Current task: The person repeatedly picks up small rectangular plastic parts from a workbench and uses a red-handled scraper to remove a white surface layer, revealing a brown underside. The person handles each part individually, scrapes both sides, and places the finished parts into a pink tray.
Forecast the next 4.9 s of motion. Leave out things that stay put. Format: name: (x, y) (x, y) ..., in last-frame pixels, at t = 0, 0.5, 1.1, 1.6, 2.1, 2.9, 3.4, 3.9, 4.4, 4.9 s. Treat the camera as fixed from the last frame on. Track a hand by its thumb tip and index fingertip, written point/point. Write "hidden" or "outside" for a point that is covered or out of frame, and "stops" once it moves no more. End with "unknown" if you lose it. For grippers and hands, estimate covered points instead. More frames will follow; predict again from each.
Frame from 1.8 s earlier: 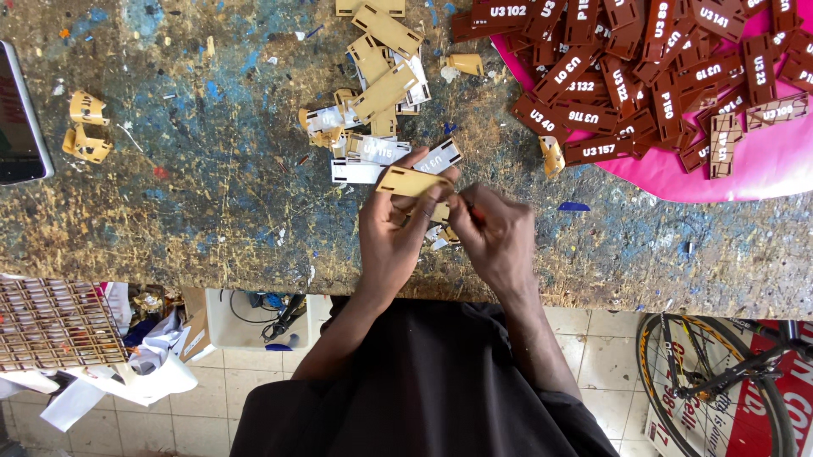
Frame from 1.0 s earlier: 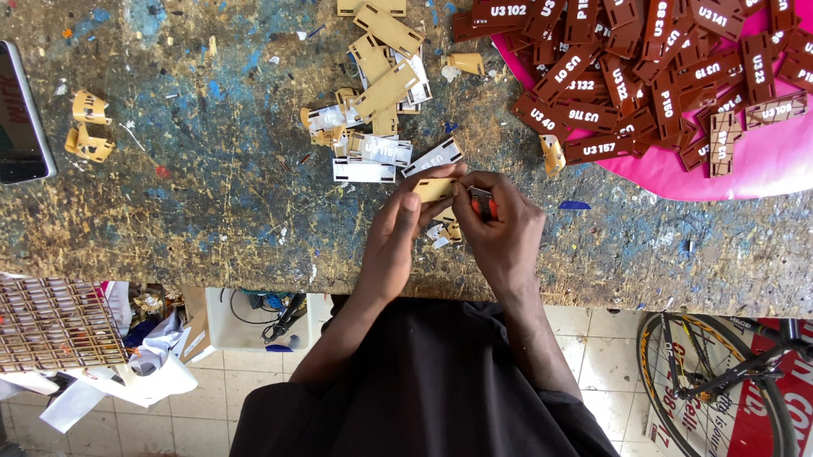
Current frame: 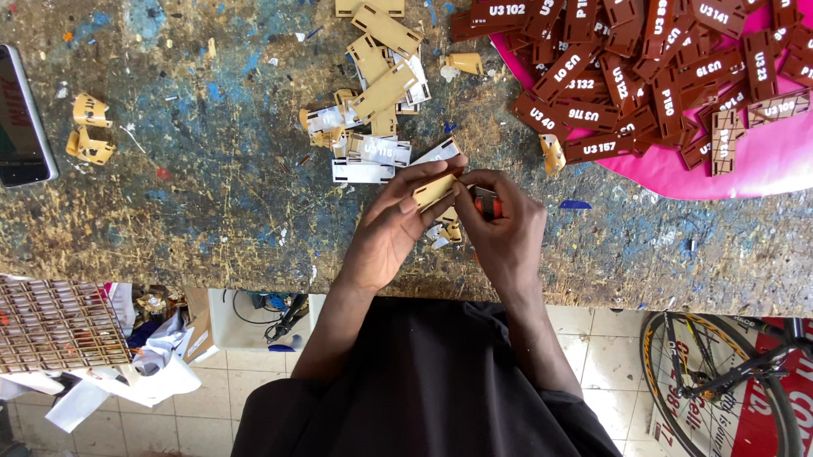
red-handled scraper knife: (486, 207) (490, 245) (496, 267) (540, 239) (510, 241) (614, 213) (535, 242) (478, 254) (458, 245) (458, 223)
brown plastic tag U3 64: (436, 190) (439, 193) (412, 165) (360, 164) (426, 183) (606, 115) stops
brown plastic tag P 126: (445, 215) (445, 215) (445, 215) (445, 215) (445, 215) (445, 215) (436, 202) (465, 197) (400, 182) (391, 190)
tan backing paper strip: hidden (438, 197) (457, 231) (525, 175) (510, 180) (486, 189) stops
left hand: (414, 199)/(442, 161) (412, 203)/(442, 175) (395, 186)/(414, 147) (392, 193)/(329, 130) (440, 213)/(422, 155) (406, 209)/(409, 181) (410, 207)/(427, 205) (429, 217)/(384, 139) (418, 193)/(417, 159) (428, 200)/(430, 169)
right hand: (459, 189)/(461, 179) (460, 210)/(460, 207) (474, 259)/(473, 250) (516, 187)/(538, 180) (468, 200)/(475, 186) (612, 138)/(650, 119) (503, 199)/(506, 179) (462, 207)/(463, 205) (469, 211)/(454, 204) (457, 195)/(441, 207)

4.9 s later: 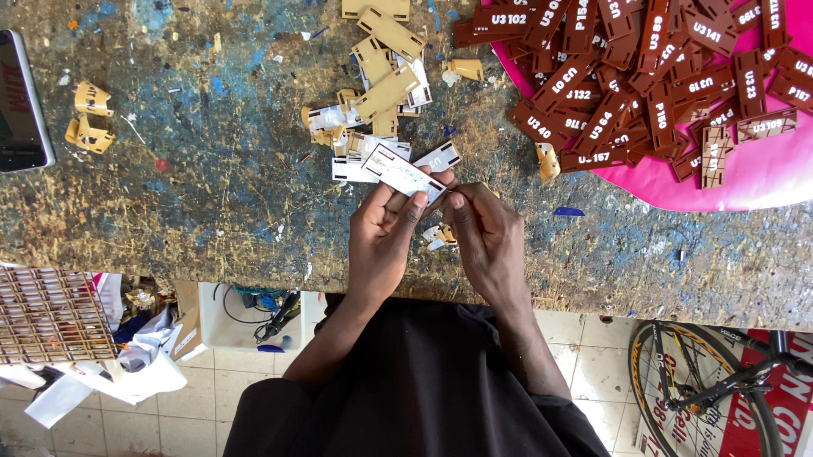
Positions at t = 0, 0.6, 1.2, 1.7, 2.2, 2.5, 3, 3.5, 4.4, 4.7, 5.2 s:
red-handled scraper knife: (457, 222) (457, 220) (465, 246) (470, 241) (482, 221) (481, 217) (489, 213) (481, 266) (463, 281) (484, 263) (470, 247)
brown plastic tag P 126: (403, 174) (408, 178) (415, 184) (414, 187) (421, 191) (418, 178) (451, 199) (437, 215) (425, 207) (427, 223) (427, 174)
white masking film strip: hidden hidden hidden hidden hidden hidden hidden (450, 231) (409, 272) stops
left hand: (428, 198)/(432, 168) (434, 201)/(438, 173) (441, 210)/(444, 184) (440, 217)/(445, 191) (439, 204)/(443, 171) (430, 190)/(423, 146) (447, 215)/(469, 179) (424, 227)/(451, 206) (437, 264)/(384, 161) (416, 213)/(421, 139) (401, 186)/(422, 164)
right hand: (457, 195)/(441, 206) (462, 195)/(446, 210) (464, 203)/(449, 222) (459, 210)/(450, 227) (462, 200)/(455, 213) (453, 200)/(454, 204) (466, 194)/(466, 197) (466, 237)/(469, 243) (434, 250)/(426, 244) (436, 243)/(431, 239) (483, 212)/(463, 203)

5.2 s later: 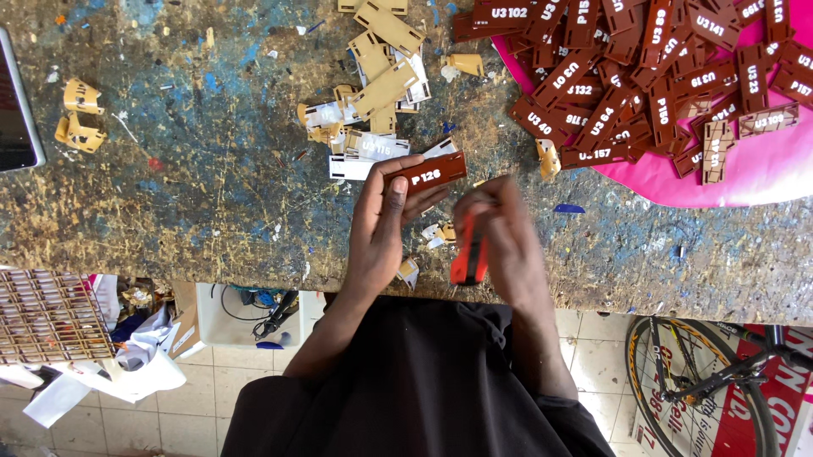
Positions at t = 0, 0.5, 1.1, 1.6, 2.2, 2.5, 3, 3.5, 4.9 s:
red-handled scraper knife: (470, 248) (452, 252) (452, 254) (456, 254) (453, 256) (455, 254) stops
brown plastic tag P 126: (427, 174) (454, 183) (455, 184) (458, 185) (462, 189) (461, 187) (450, 189) (450, 191) (447, 197)
left hand: (400, 186)/(422, 164) (428, 195)/(446, 161) (430, 199)/(447, 166) (430, 199)/(447, 169) (438, 205)/(453, 173) (435, 206)/(451, 172) (426, 202)/(444, 173) (429, 205)/(444, 177) (422, 212)/(437, 184)
right hand: (483, 212)/(463, 203) (457, 198)/(447, 202) (455, 200)/(447, 203) (460, 202)/(449, 199) (466, 201)/(457, 203) (462, 205)/(454, 203) (471, 201)/(469, 201) (475, 200)/(474, 204) (471, 207)/(470, 207)

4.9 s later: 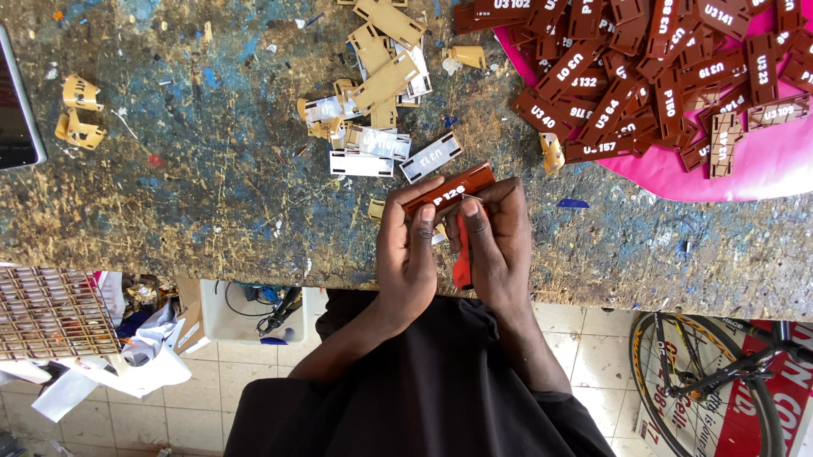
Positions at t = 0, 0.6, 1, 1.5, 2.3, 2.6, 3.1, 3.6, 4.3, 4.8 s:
red-handled scraper knife: (462, 251) (470, 251) (471, 251) (474, 250) (498, 226) (501, 220) (514, 225) (507, 229) hidden hidden
brown plastic tag P 126: (448, 192) (450, 194) (452, 194) (457, 195) (430, 172) (431, 187) (448, 200) (433, 194) (403, 167) (407, 172)
left hand: (423, 207)/(438, 178) (424, 210)/(440, 181) (429, 210)/(443, 182) (428, 211)/(442, 184) (410, 194)/(424, 163) (416, 187)/(430, 150) (431, 195)/(452, 168) (403, 184)/(421, 149) (431, 190)/(440, 168) (439, 193)/(446, 171)
right hand: (473, 201)/(472, 201) (475, 197)/(482, 191) (475, 198)/(480, 192) (482, 202)/(488, 194) (458, 209)/(474, 189) (462, 204)/(472, 165) (474, 189)/(477, 180) (459, 205)/(468, 201) (458, 197)/(448, 205) (458, 191)/(446, 201)

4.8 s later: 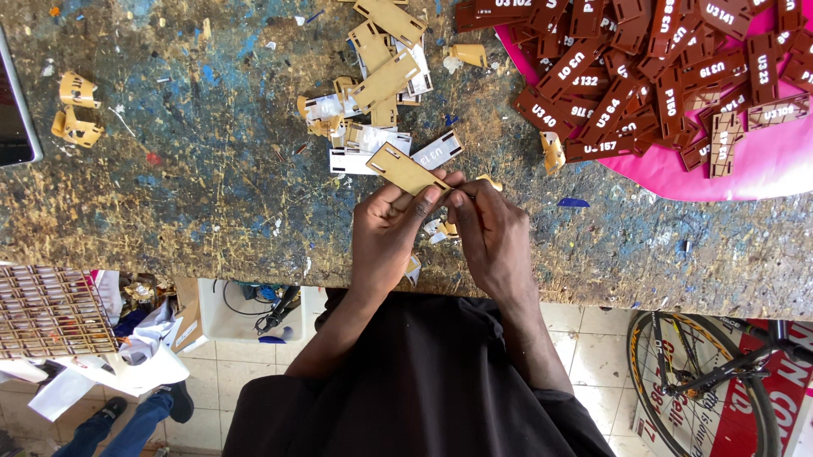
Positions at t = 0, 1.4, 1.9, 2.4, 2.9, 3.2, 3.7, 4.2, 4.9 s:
red-handled scraper knife: hidden hidden (481, 219) (506, 247) (486, 223) (486, 226) (477, 266) (507, 302) (504, 247)
brown plastic tag P 126: (408, 173) (422, 190) (440, 201) (411, 194) (421, 208) (426, 212) (435, 199) (376, 156) (504, 195)
tan backing paper strip: hidden hidden hidden hidden hidden hidden (449, 234) (508, 347) hidden
left hand: (440, 194)/(447, 172) (441, 199)/(440, 160) (431, 201)/(471, 187) (398, 190)/(412, 181) (409, 204)/(428, 187) (413, 215)/(420, 202) (437, 237)/(433, 218) (357, 168)/(362, 146) (477, 196)/(470, 178)
right hand: (459, 192)/(447, 201) (454, 202)/(453, 211) (460, 197)/(464, 205) (459, 241)/(473, 252) (443, 211)/(459, 198) (451, 213)/(456, 215) (461, 249)/(465, 254) (507, 338)/(512, 328) (482, 200)/(491, 181)

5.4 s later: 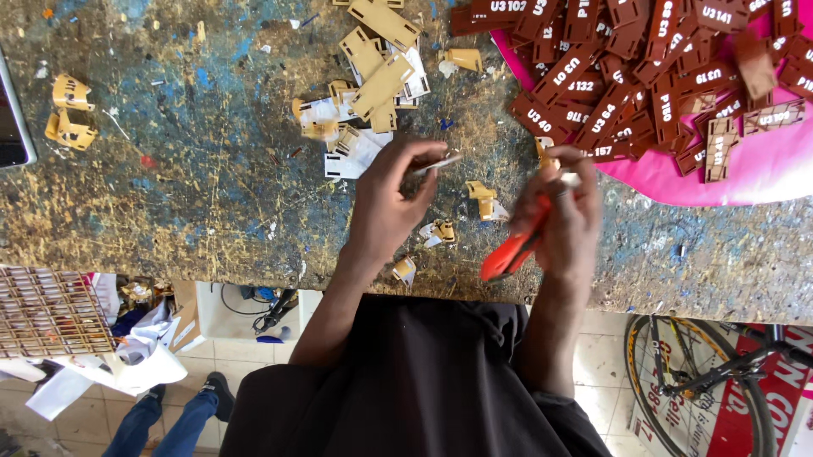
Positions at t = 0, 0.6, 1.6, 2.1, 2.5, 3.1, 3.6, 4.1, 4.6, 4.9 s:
red-handled scraper knife: (518, 241) (466, 255) (481, 216) (477, 251) (487, 217) (497, 228) (489, 221) (493, 248) (500, 295) (492, 254)
brown plastic tag U3 13: (432, 164) (415, 168) (408, 176) (412, 183) (421, 197) (426, 196) (449, 215) (444, 222) (430, 181) (400, 168)
white masking film strip: hidden hidden hidden hidden hidden hidden hidden (440, 229) (455, 281) (457, 205)
left hand: (435, 175)/(441, 148) (432, 174)/(439, 150) (431, 186)/(436, 167) (442, 196)/(446, 179) (453, 202)/(452, 186) (436, 194)/(444, 175) (459, 243)/(475, 189) (403, 200)/(476, 206) (410, 196)/(442, 164) (421, 222)/(359, 129)
right hand: (548, 168)/(547, 152) (464, 202)/(460, 188) (467, 192)/(451, 201) (462, 203)/(451, 220) (464, 202)/(461, 213) (452, 213)/(479, 204) (468, 204)/(476, 213) (452, 244)/(466, 258) (464, 300)/(472, 308) (468, 215)/(489, 217)

